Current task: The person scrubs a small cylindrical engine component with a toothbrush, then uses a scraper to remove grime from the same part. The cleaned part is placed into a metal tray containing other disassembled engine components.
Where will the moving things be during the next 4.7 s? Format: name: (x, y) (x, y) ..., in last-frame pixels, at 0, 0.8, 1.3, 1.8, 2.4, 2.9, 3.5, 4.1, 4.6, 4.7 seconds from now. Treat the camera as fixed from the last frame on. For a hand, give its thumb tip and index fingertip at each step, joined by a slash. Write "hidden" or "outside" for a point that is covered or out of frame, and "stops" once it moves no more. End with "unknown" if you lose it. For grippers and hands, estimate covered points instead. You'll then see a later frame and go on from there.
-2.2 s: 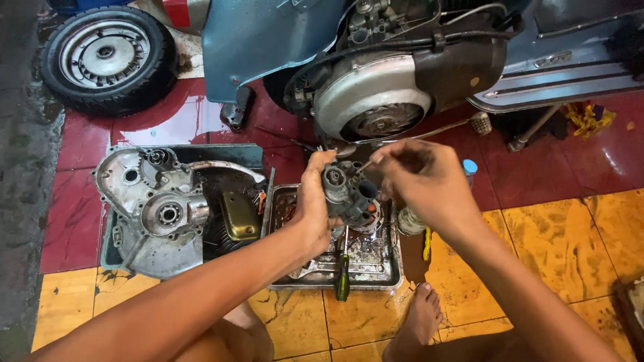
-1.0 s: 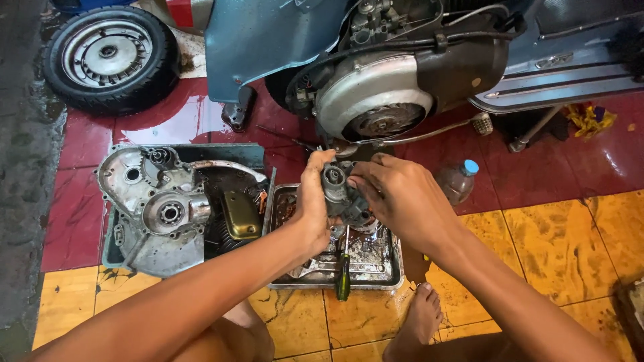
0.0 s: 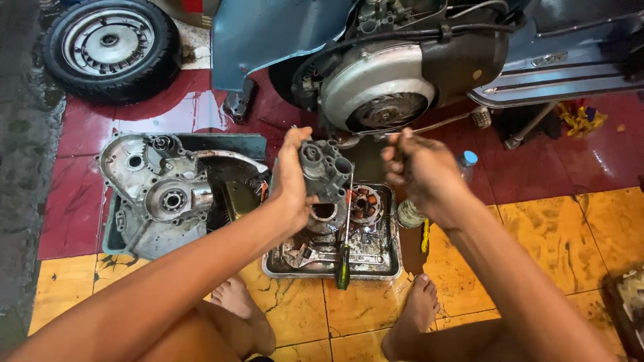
grey metal carburetor body: (324, 169) (326, 166) (341, 271) (333, 272) (328, 268) (320, 266) (321, 269) (339, 259) (328, 223) (328, 222)
brush with orange and yellow handle: (348, 205) (348, 205) (348, 205) (348, 205) (348, 205) (348, 205) (355, 214) (368, 207) (356, 162) (349, 159)
left hand: (309, 125)/(317, 143) (296, 146)/(308, 142) (324, 265)/(330, 266) (317, 264)/(324, 262) (317, 261)/(321, 256) (302, 262)/(311, 257) (301, 265)/(312, 260) (325, 235)/(327, 237) (308, 202)/(323, 205) (310, 198)/(326, 199)
right hand: (408, 130)/(394, 139) (359, 143)/(347, 132) (360, 261)/(355, 249) (357, 278)/(351, 263) (359, 279)/(354, 266) (345, 247)/(348, 234) (344, 233)/(353, 225) (343, 232)/(350, 221) (329, 189)/(331, 177) (320, 182)/(320, 173)

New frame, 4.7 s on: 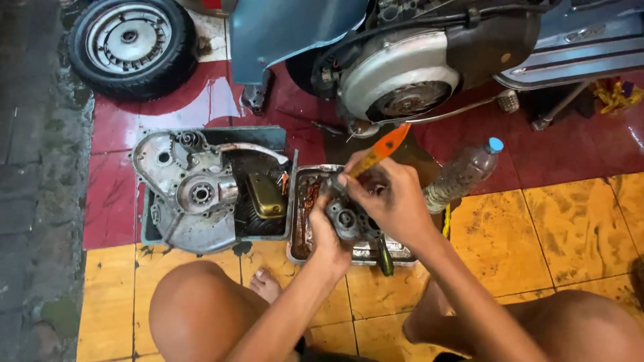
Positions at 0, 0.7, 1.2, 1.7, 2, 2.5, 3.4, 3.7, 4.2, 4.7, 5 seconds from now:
grey metal carburetor body: (350, 215) (361, 237) (338, 241) (358, 248) (368, 248) (365, 246) (357, 240) (355, 242) (350, 234) (352, 229) (360, 232)
brush with orange and yellow handle: (372, 158) (410, 168) (366, 220) (373, 203) (391, 179) (396, 172) (406, 174) (405, 176) (407, 179) (386, 194) (382, 192)
left hand: (332, 193)/(347, 193) (336, 223)/(355, 213) (308, 227)/(337, 205) (323, 224)/(354, 210) (334, 223)/(357, 219) (330, 221)/(355, 218) (325, 228)/(351, 219) (327, 232)/(356, 227) (326, 222)/(354, 208) (318, 215)/(366, 202) (338, 213)/(364, 209)
right hand: (343, 179)/(344, 171) (373, 194)/(374, 190) (344, 244)/(341, 240) (354, 229)/(349, 221) (365, 202)/(361, 197) (372, 205)/(372, 201) (383, 205)/(405, 212) (386, 206)/(384, 202) (391, 207)/(382, 202) (361, 213)/(362, 210) (369, 216)/(362, 212)

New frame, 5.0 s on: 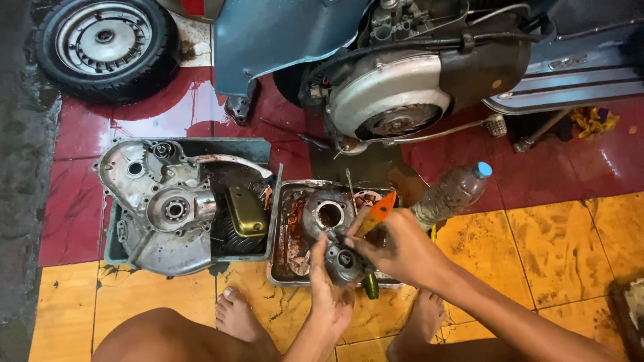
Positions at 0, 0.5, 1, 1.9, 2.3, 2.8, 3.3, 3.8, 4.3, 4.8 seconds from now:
grey metal carburetor body: (344, 259) (351, 257) (340, 252) (318, 245) (329, 254) (342, 264) (351, 269) (367, 267) (373, 268) (380, 272)
brush with orange and yellow handle: (369, 220) (387, 200) (398, 213) (376, 241) (390, 241) (381, 231) (392, 213) (381, 229) (388, 221) (399, 203)
left hand: (322, 239)/(349, 234) (318, 252)/(321, 235) (312, 242)/(340, 238) (286, 235)/(320, 228) (304, 234)/(330, 231) (311, 247)/(315, 239) (315, 250)/(328, 237) (392, 279)/(363, 243) (400, 288)/(359, 246) (406, 293)/(355, 250)
right hand: (355, 244)/(347, 239) (367, 231)/(359, 226) (366, 236)/(362, 232) (352, 259)/(345, 253) (348, 255)/(348, 246) (348, 249)/(345, 243) (355, 230)/(354, 221) (359, 248)/(355, 248) (360, 247)/(358, 239) (373, 233)/(372, 226)

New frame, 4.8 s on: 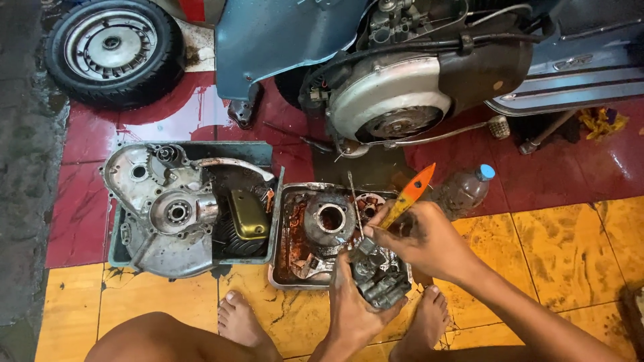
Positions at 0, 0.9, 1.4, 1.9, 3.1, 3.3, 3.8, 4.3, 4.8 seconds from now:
grey metal carburetor body: (380, 276) (370, 274) (348, 264) (355, 272) (322, 251) (322, 248) (326, 258) (323, 253) (336, 271)
brush with orange and yellow handle: (399, 206) (405, 202) (406, 224) (397, 235) (384, 288) (391, 287) (423, 245) (416, 246) (417, 234)
left hand: (406, 297)/(356, 253) (387, 297)/(340, 244) (315, 251)/(348, 240) (325, 248)/(360, 242) (303, 244)/(331, 227) (297, 246)/(319, 243) (292, 247)/(313, 237) (282, 249)/(324, 237) (311, 259)/(351, 236)
right hand: (372, 236)/(371, 229) (377, 226)/(375, 224) (366, 246)/(364, 240) (357, 256)/(358, 249) (357, 295)/(342, 272) (361, 293)/(346, 275) (379, 263)/(380, 260) (376, 264)/(374, 247) (378, 250)/(373, 240)

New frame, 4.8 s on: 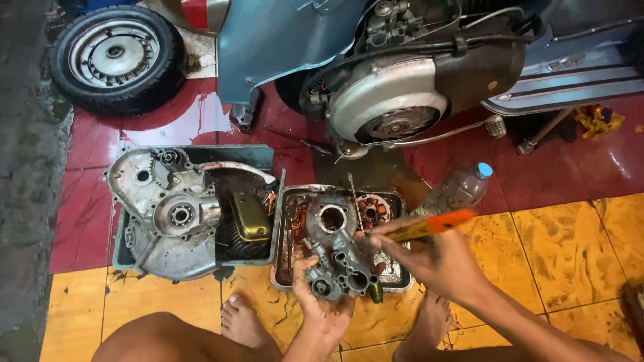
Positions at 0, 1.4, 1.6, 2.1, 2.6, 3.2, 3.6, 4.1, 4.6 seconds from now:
grey metal carburetor body: (339, 267) (365, 294) (364, 292) (367, 292) (365, 291) (359, 286) (359, 284) (364, 296) (329, 249)
brush with orange and yellow handle: (418, 229) (410, 260) (429, 256) (418, 252) (415, 247) (406, 250) (406, 249) (451, 254) (486, 222)
left hand: (314, 256)/(353, 234) (326, 282)/(341, 256) (321, 281)/(338, 253) (324, 283)/(337, 252) (325, 274)/(335, 251) (318, 267)/(329, 245) (319, 282)/(332, 247) (366, 286)/(355, 256) (349, 264)/(344, 221)
right hand: (380, 245)/(374, 236) (390, 280)/(376, 274) (389, 283)/(380, 277) (394, 273)/(371, 271) (385, 264)/(376, 266) (371, 272)/(360, 269) (378, 264)/(364, 261) (387, 284)/(374, 271) (408, 238)/(401, 221)

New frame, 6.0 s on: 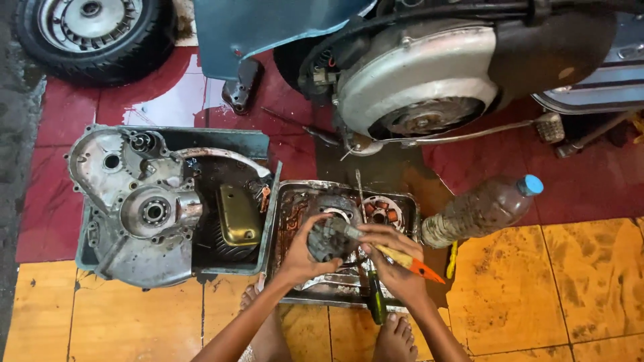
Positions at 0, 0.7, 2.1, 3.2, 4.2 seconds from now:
grey metal carburetor body: (331, 239) (329, 232) (332, 245) (337, 246) (341, 263)
brush with orange and yellow handle: (394, 254) (389, 258) (377, 269) (383, 269) (399, 250)
left hand: (341, 263)/(332, 217) (346, 249)/(315, 217) (348, 271)/(338, 227) (352, 271)/(342, 228) (356, 283)/(345, 233)
right hand: (364, 247)/(362, 239) (365, 250)/(360, 242) (354, 264)/(352, 252) (357, 260)/(358, 247) (371, 248)/(369, 240)

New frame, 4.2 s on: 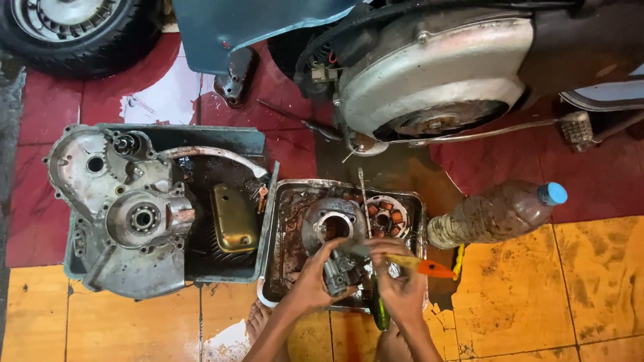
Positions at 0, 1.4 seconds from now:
brush with orange and yellow handle: (404, 261) (365, 239)
right hand: (374, 259)/(373, 251) (348, 256)/(338, 249)

